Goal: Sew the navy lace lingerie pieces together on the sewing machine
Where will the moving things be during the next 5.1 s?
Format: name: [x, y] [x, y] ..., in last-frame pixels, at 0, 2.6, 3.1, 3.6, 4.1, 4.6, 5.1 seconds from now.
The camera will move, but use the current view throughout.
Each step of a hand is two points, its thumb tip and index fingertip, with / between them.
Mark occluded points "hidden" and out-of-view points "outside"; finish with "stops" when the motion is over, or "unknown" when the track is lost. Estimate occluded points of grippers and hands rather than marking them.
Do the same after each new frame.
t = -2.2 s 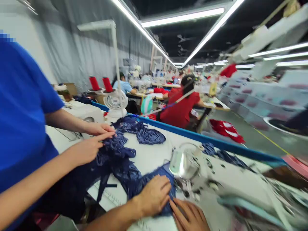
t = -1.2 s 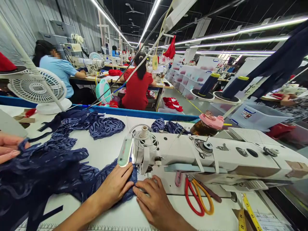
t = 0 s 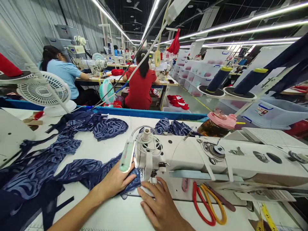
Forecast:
navy lace bra: [99, 175] hidden hidden [82, 188] [101, 164] [111, 152] [111, 156]
left hand: [133, 173]/[138, 164] [49, 146]/[41, 125] [50, 192]/[67, 178] [120, 186]/[126, 172] [129, 186]/[132, 168] [138, 181]/[139, 163] [132, 184]/[138, 179]

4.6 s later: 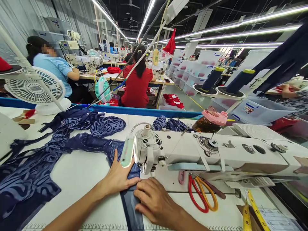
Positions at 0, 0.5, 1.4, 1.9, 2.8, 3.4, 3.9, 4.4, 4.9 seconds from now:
navy lace bra: [112, 148] [112, 151] [111, 150] [113, 146] [107, 151] [81, 192] hidden hidden outside
left hand: [138, 176]/[138, 159] [132, 179]/[138, 174] [130, 177]/[138, 171] [128, 176]/[138, 167] [122, 176]/[133, 167] [87, 168]/[84, 171] outside outside [76, 210]/[97, 201]
right hand: [137, 205]/[137, 196] [135, 204]/[134, 204] [143, 179]/[139, 168] [139, 196]/[136, 184] [138, 205]/[132, 191] [140, 203]/[133, 198] outside unknown

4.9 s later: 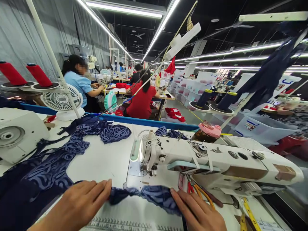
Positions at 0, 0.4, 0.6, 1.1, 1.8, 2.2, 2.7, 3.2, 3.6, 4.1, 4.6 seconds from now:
left hand: [95, 195]/[109, 192] [138, 220]/[141, 199] [137, 223]/[141, 196] outside/[148, 208] [136, 197]/[143, 191] [130, 202]/[133, 186] [139, 203]/[145, 190] [138, 210]/[145, 196] [141, 218]/[145, 198] [141, 220]/[144, 198] [138, 184]/[140, 184]
right hand: [182, 215]/[172, 193] [153, 202]/[145, 194] [151, 197]/[145, 190] [140, 181]/[142, 181] [147, 188]/[143, 184] [152, 204]/[150, 185] [149, 198]/[143, 188] [153, 195]/[140, 183] [155, 191]/[143, 182] [152, 187]/[144, 177] [150, 187]/[146, 182]

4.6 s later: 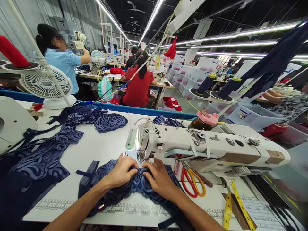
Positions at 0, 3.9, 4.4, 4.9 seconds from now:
navy lace bra: [137, 178] hidden outside outside

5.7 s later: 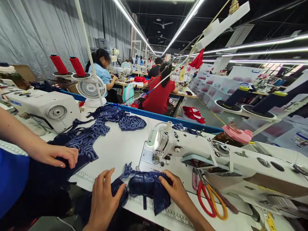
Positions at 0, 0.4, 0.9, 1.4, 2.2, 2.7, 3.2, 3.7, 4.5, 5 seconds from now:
navy lace bra: [132, 183] [136, 174] [138, 166] [141, 171] [143, 172] [144, 183] [149, 200] [151, 200] [154, 195] [154, 193]
left hand: [122, 183]/[118, 175] [119, 166]/[122, 163] [133, 181]/[132, 187] [123, 163]/[127, 164] [127, 166]/[127, 165] [141, 175]/[142, 174] [149, 186]/[153, 184] [151, 190]/[156, 186] [153, 187]/[157, 183] [154, 185]/[157, 182]
right hand: [159, 175]/[161, 181] [164, 176]/[163, 183] [155, 189]/[154, 195] [169, 187]/[168, 190] [159, 192]/[151, 184] [154, 183]/[152, 186] [160, 193]/[155, 187] [161, 194]/[156, 180] [162, 191]/[157, 177] [161, 191]/[157, 175]

